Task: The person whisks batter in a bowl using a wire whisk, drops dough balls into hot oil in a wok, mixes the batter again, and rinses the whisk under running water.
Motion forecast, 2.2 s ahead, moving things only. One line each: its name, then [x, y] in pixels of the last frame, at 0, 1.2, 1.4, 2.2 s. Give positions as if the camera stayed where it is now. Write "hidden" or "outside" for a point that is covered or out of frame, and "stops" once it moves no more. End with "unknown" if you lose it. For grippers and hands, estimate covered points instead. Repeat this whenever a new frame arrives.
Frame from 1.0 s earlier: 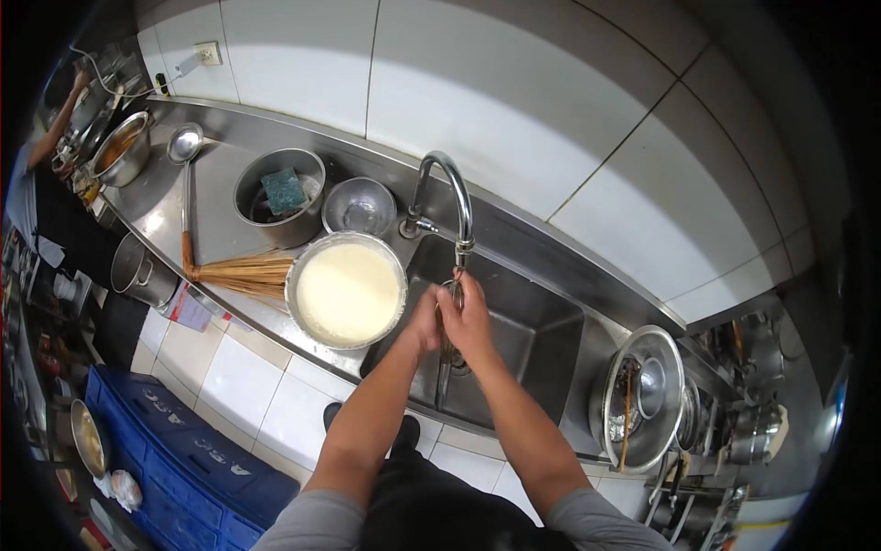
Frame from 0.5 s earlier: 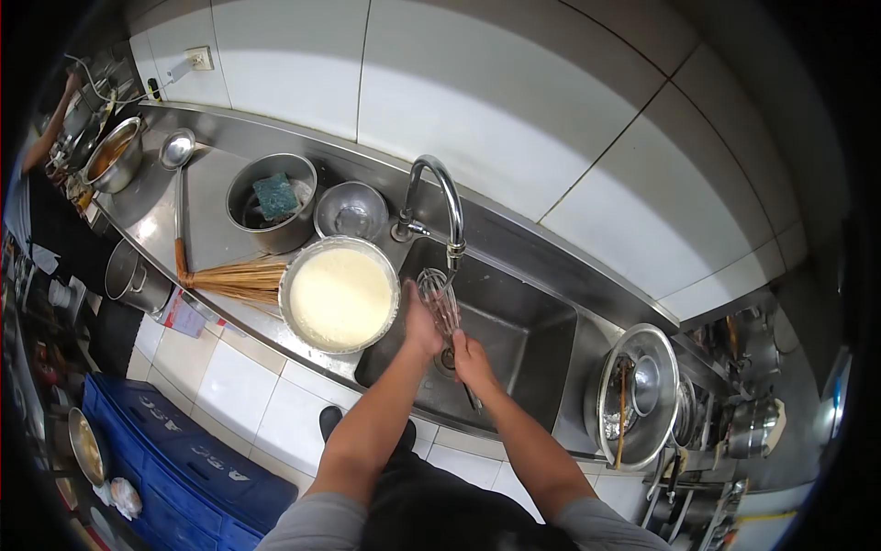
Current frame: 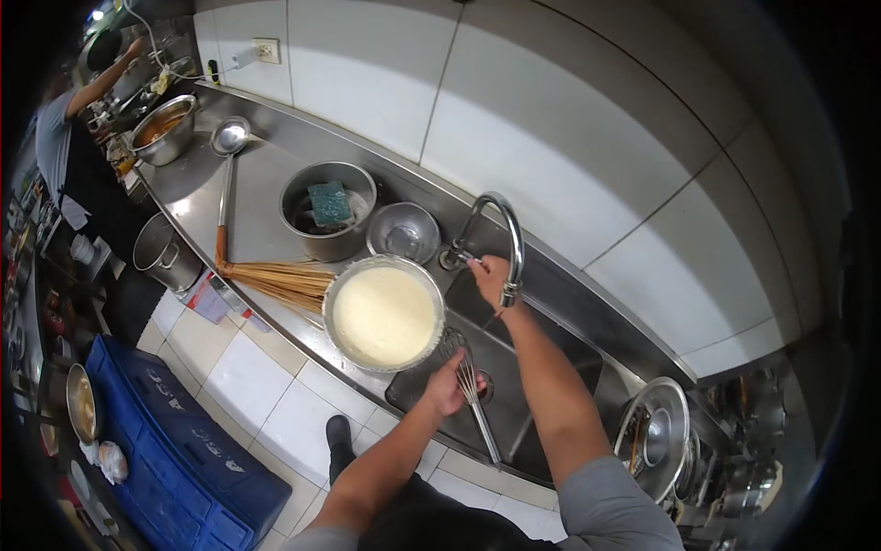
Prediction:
wire whisk: [471, 390] hidden hidden outside
metal bowl of batter: [384, 314] [384, 314] [404, 341] [468, 421]
faucet handle: [468, 259] [508, 349] hidden hidden

